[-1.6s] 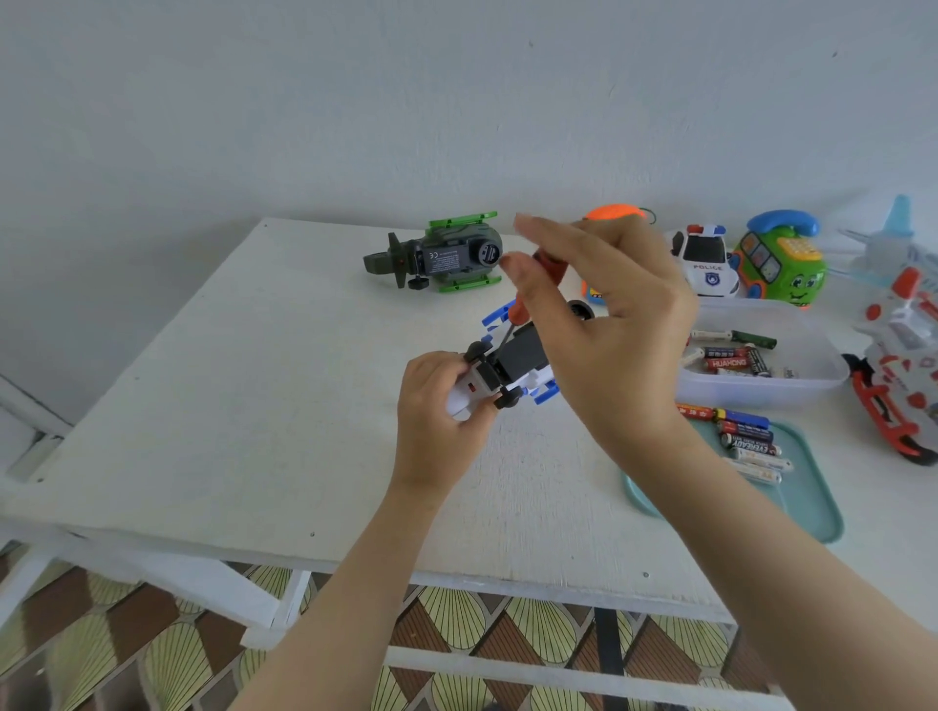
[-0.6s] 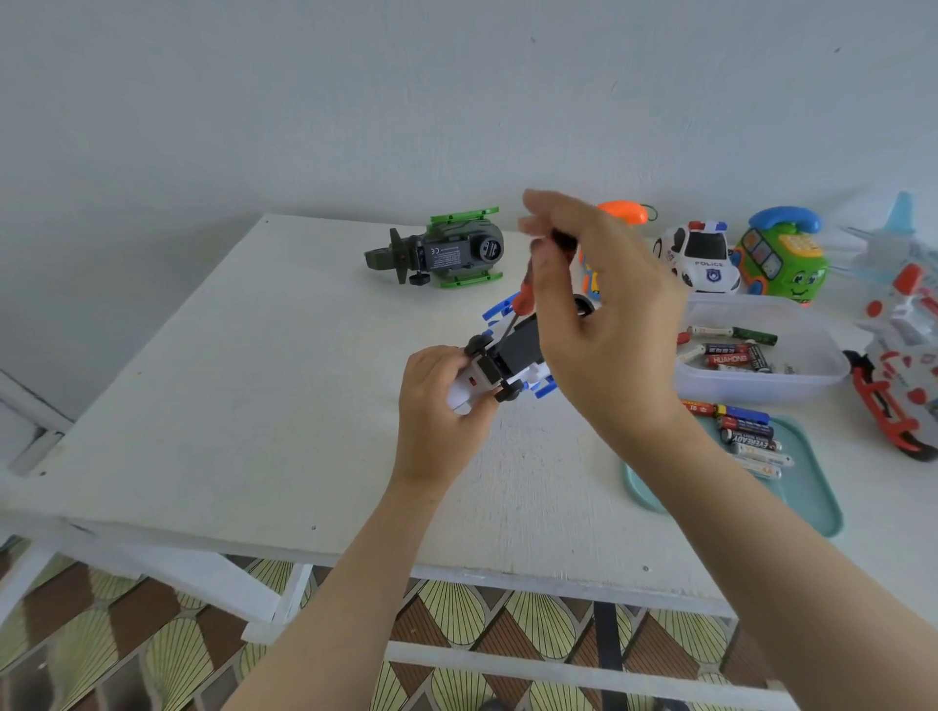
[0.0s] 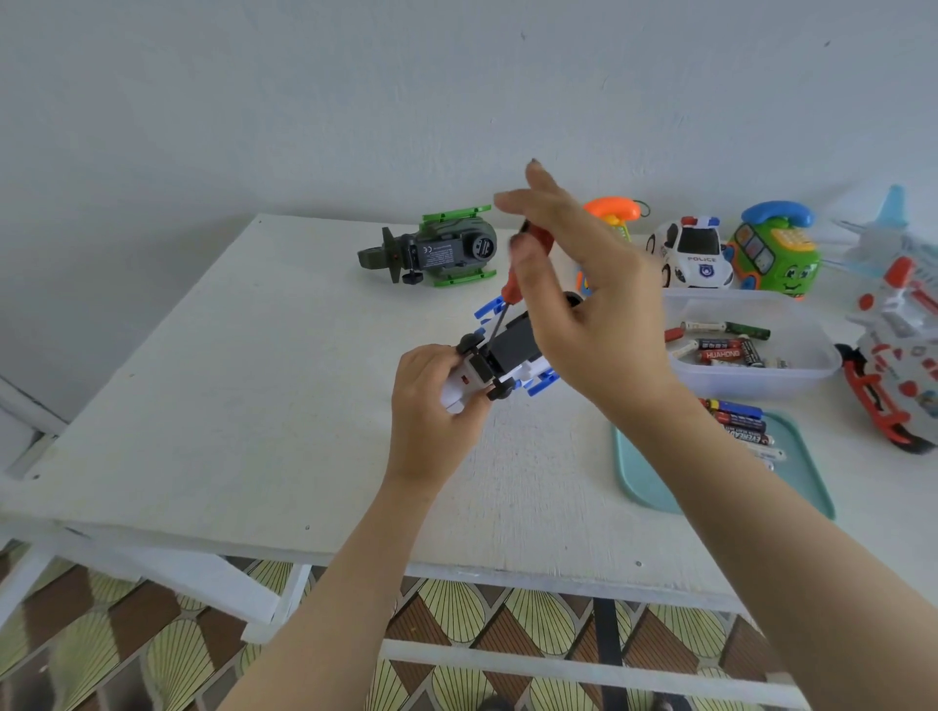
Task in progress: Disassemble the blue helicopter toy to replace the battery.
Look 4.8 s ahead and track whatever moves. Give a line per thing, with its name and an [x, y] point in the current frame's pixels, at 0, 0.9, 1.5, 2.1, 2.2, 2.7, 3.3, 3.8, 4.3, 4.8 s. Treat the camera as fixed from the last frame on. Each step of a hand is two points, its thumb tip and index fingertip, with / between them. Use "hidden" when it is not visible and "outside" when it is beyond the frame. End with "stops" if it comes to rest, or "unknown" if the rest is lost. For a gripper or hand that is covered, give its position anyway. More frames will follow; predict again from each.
blue and white toy helicopter: [510, 346] [509, 332] [502, 327] [502, 328] [504, 330] [508, 333] [543, 341] [617, 275] [689, 245] [725, 259]
red-handled screwdriver: [514, 286] [577, 379] [544, 409] [610, 352] [621, 346] [645, 350] [685, 372] [756, 316] [802, 298] [844, 305]
black and gold battery: hidden hidden hidden [502, 339] [504, 341] [511, 342] [573, 342] [715, 253] [810, 219] [857, 234]
white patterned battery: hidden hidden hidden [492, 328] [493, 330] [498, 332] [541, 342] [625, 280] [691, 253] [727, 270]
left hand: [489, 380]/[466, 361] [485, 373]/[459, 367] [473, 375]/[451, 369] [481, 369]/[454, 347] [484, 369]/[455, 343] [494, 371]/[463, 334] [511, 383]/[499, 346] [587, 306]/[583, 271] [659, 275]/[650, 246] [701, 288]/[687, 258]
right hand: [523, 233]/[507, 210] [572, 376]/[571, 383] [536, 424]/[535, 402] [599, 356]/[603, 343] [612, 349]/[617, 339] [641, 349]/[639, 353] [696, 379]/[674, 372] [759, 319]/[754, 324] [810, 291]/[799, 304] [848, 300]/[846, 311]

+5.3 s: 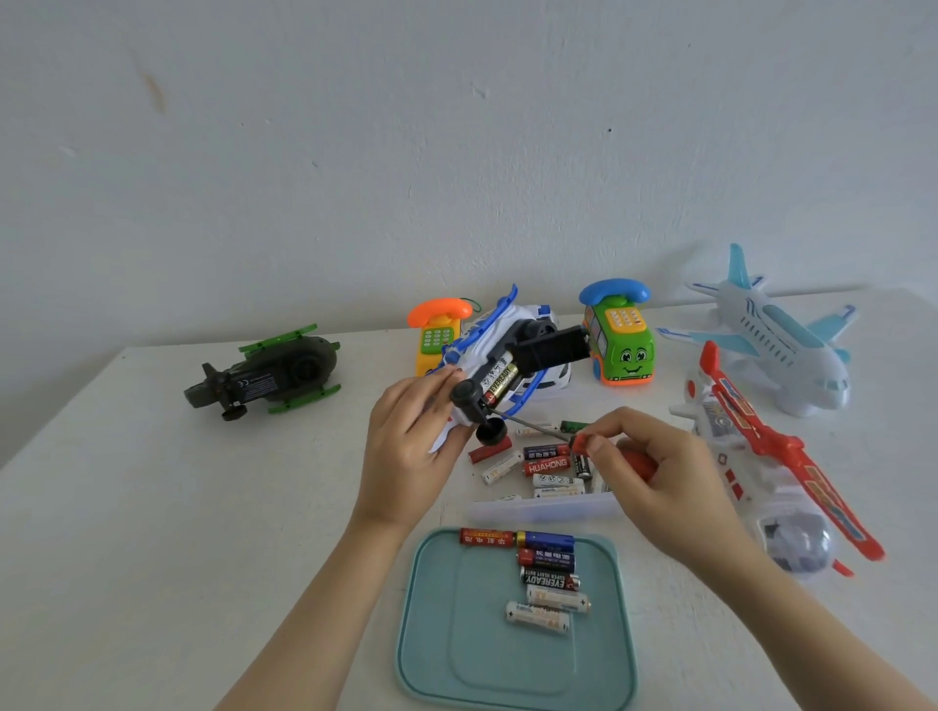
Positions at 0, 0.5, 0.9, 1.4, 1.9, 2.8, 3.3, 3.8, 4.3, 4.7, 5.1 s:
blue and white toy helicopter: [492, 367] [489, 360] [485, 354] [465, 343] [460, 358] [487, 372] [485, 367] [496, 364] [481, 349] [479, 350] [486, 347]
red-handled screwdriver: [583, 443] [581, 440] [566, 441] [565, 448] [600, 465] [590, 410] [600, 431] [563, 428] [530, 437] [541, 434] [526, 436]
black and gold battery: [501, 384] [499, 377] [494, 370] [490, 365] [511, 435] stops
white patterned battery: [495, 374] [489, 368] [486, 359] [469, 350] [468, 369] [491, 378] [495, 393] [516, 477] stops
green battery: hidden hidden hidden hidden hidden hidden [481, 376] [495, 376] [473, 359] [472, 363] [482, 356]
left hand: [469, 407]/[453, 371] [469, 407]/[453, 363] [464, 401]/[448, 357] [447, 386]/[433, 353] [437, 399]/[426, 367] [456, 396]/[448, 366] [450, 395]/[441, 366] [464, 396]/[456, 361] [454, 383]/[438, 351] [452, 396]/[435, 350] [458, 384]/[444, 349]
right hand: [587, 438]/[582, 457] [588, 430]/[577, 448] [556, 452]/[553, 451] [560, 459]/[551, 452] [590, 470]/[578, 472] [586, 409]/[581, 431] [595, 434]/[604, 462] [560, 427]/[590, 465] [519, 438]/[514, 451] [533, 429]/[531, 462] [517, 433]/[513, 451]

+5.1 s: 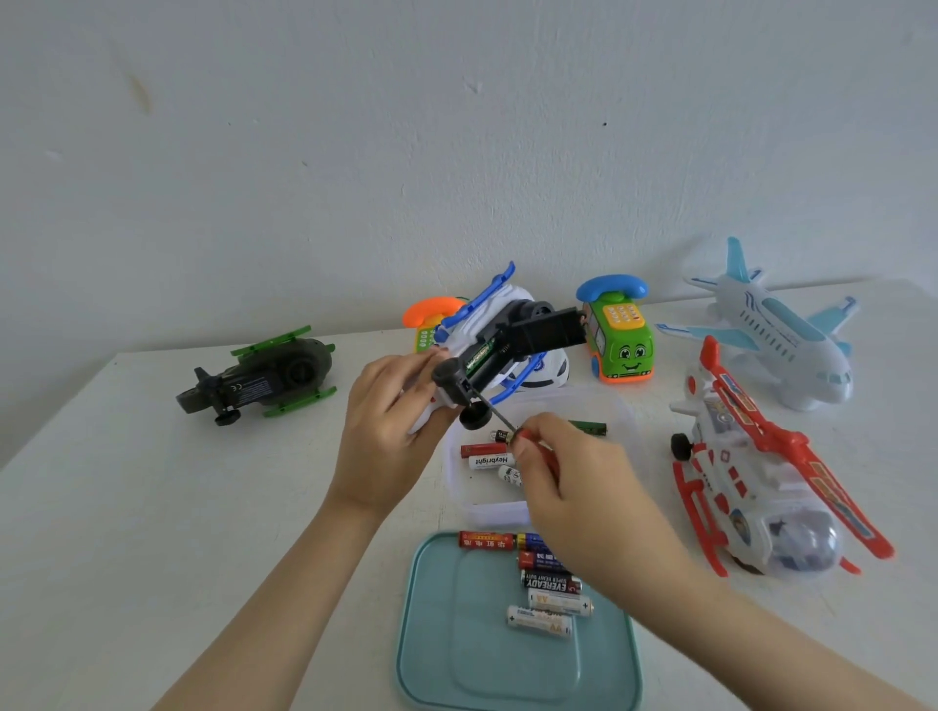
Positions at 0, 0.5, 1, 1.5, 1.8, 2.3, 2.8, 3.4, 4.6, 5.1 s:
blue and white toy helicopter: [482, 347] [469, 340] [474, 355] [461, 355] [370, 378] [314, 491] [315, 532] [329, 533] [304, 538] [301, 543]
red-handled screwdriver: [525, 438] [552, 444] [588, 442] [551, 441] [502, 515] [433, 643] stops
green battery: [479, 356] [480, 351] [506, 380] [521, 456] stops
red-orange battery: [487, 540] [487, 540] [487, 540] [487, 540] [487, 540] [487, 540] [487, 540] [483, 540] [322, 545] [311, 557]
left hand: [454, 387]/[440, 351] [441, 381]/[428, 346] [445, 394]/[440, 362] [426, 389]/[407, 370] [355, 430]/[342, 439] [283, 560]/[287, 574] [277, 593]/[270, 563] [288, 588]/[266, 566] [279, 603]/[266, 558] [278, 607]/[267, 560]
right hand: [515, 437]/[512, 455] [537, 450]/[536, 460] [586, 437]/[586, 460] [551, 441]/[549, 459] [496, 517]/[508, 533] [413, 616]/[448, 611] [464, 559]/[483, 543] [472, 551]/[479, 536] [276, 593]/[270, 580] [276, 621]/[275, 598]

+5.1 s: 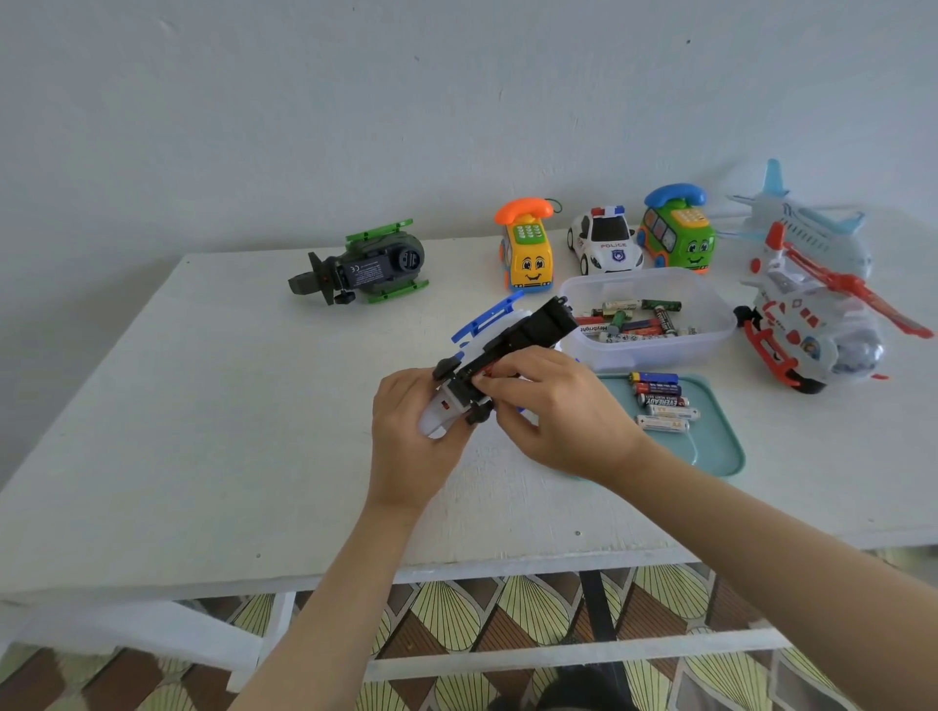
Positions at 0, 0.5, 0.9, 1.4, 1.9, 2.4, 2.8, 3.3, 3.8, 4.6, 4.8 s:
white battery: [664, 424] [664, 424] [662, 421] [659, 418] [592, 387] [554, 383] [526, 379] [492, 375] stops
white battery: [673, 412] [673, 412] [673, 412] [673, 412] [673, 412] [673, 412] [673, 412] [671, 415] [669, 418] [586, 395] [535, 367]
right hand: [499, 394]/[481, 390] [508, 403]/[492, 403] [547, 381]/[512, 382] [649, 406]/[629, 403] [583, 388]/[576, 382] [501, 383]/[483, 383] [505, 394]/[488, 391] [638, 398]/[624, 385] [665, 405]/[662, 398] [589, 385]/[577, 382] [539, 364]/[560, 356]

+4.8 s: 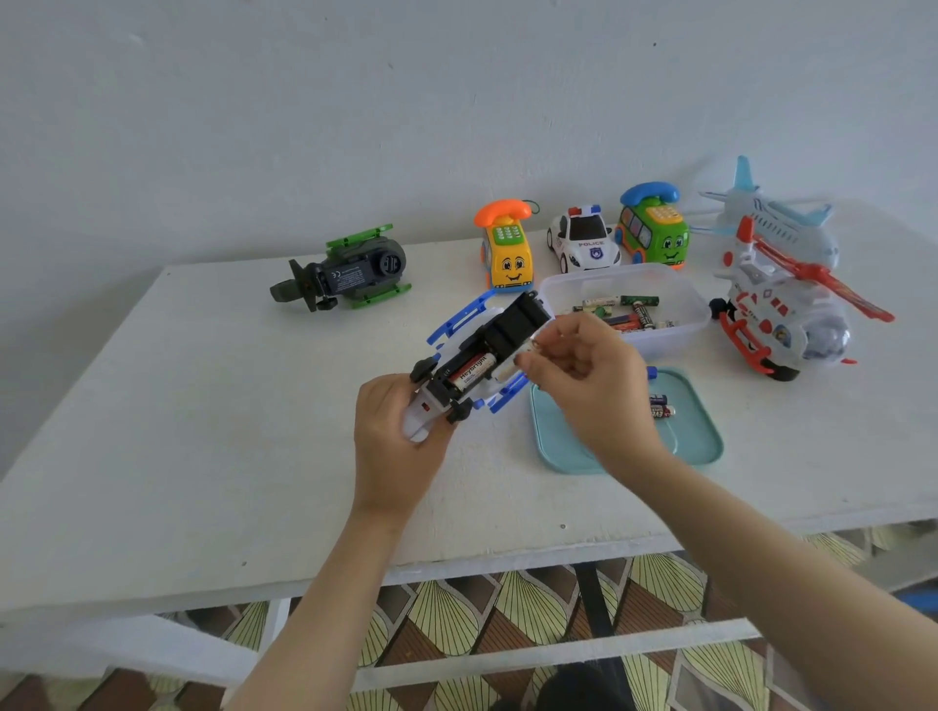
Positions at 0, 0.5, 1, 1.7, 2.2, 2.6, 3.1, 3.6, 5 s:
red-handled screwdriver: [593, 418] [593, 418] [593, 418] [593, 418] [593, 418] [585, 417] [538, 333] [457, 319] [423, 337]
white battery: [513, 362] [459, 353] [453, 357] hidden hidden hidden hidden hidden hidden
right hand: [517, 359]/[536, 350] [480, 348]/[479, 345] [485, 376]/[474, 347] [487, 365]/[472, 349] [504, 391]/[484, 369] [594, 423]/[626, 423] [536, 326]/[541, 301] [499, 303]/[495, 269] [485, 319]/[480, 285]

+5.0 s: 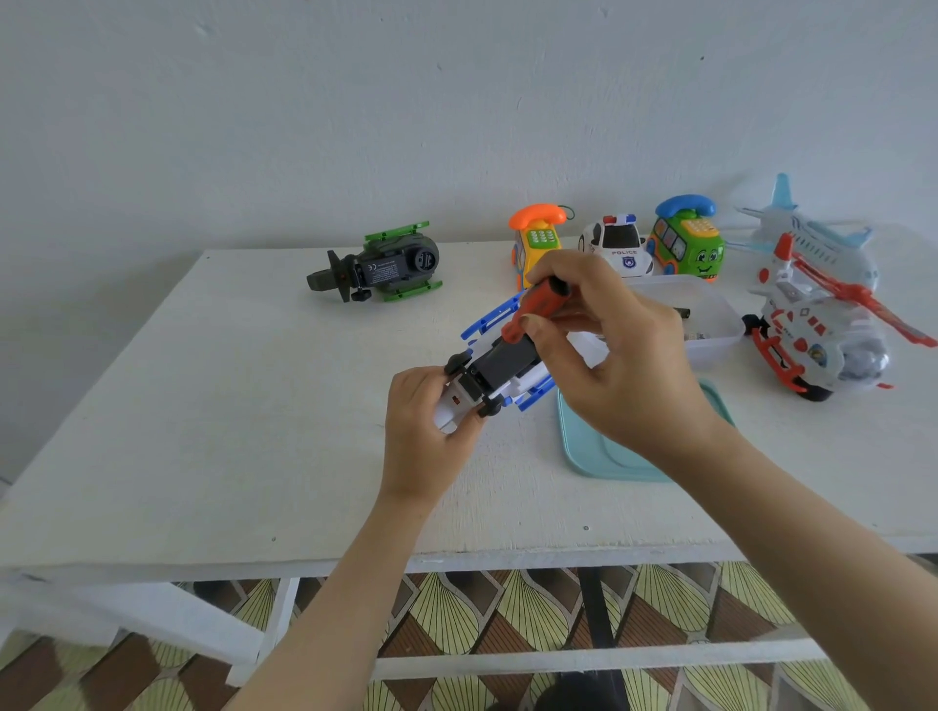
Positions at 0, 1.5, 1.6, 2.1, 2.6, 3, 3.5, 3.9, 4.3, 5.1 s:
red-handled screwdriver: [523, 320] [512, 299] [505, 303] [503, 295] [495, 294] [493, 294] [483, 291] [476, 292] [467, 291] [480, 297]
right hand: [534, 316]/[533, 283] [519, 249]/[481, 215] [493, 267]/[466, 215] [511, 251]/[484, 194] [512, 255]/[475, 199] [514, 253]/[473, 215] [504, 251]/[461, 225] [485, 248]/[464, 249] [464, 270]/[459, 237] [485, 263]/[482, 227]

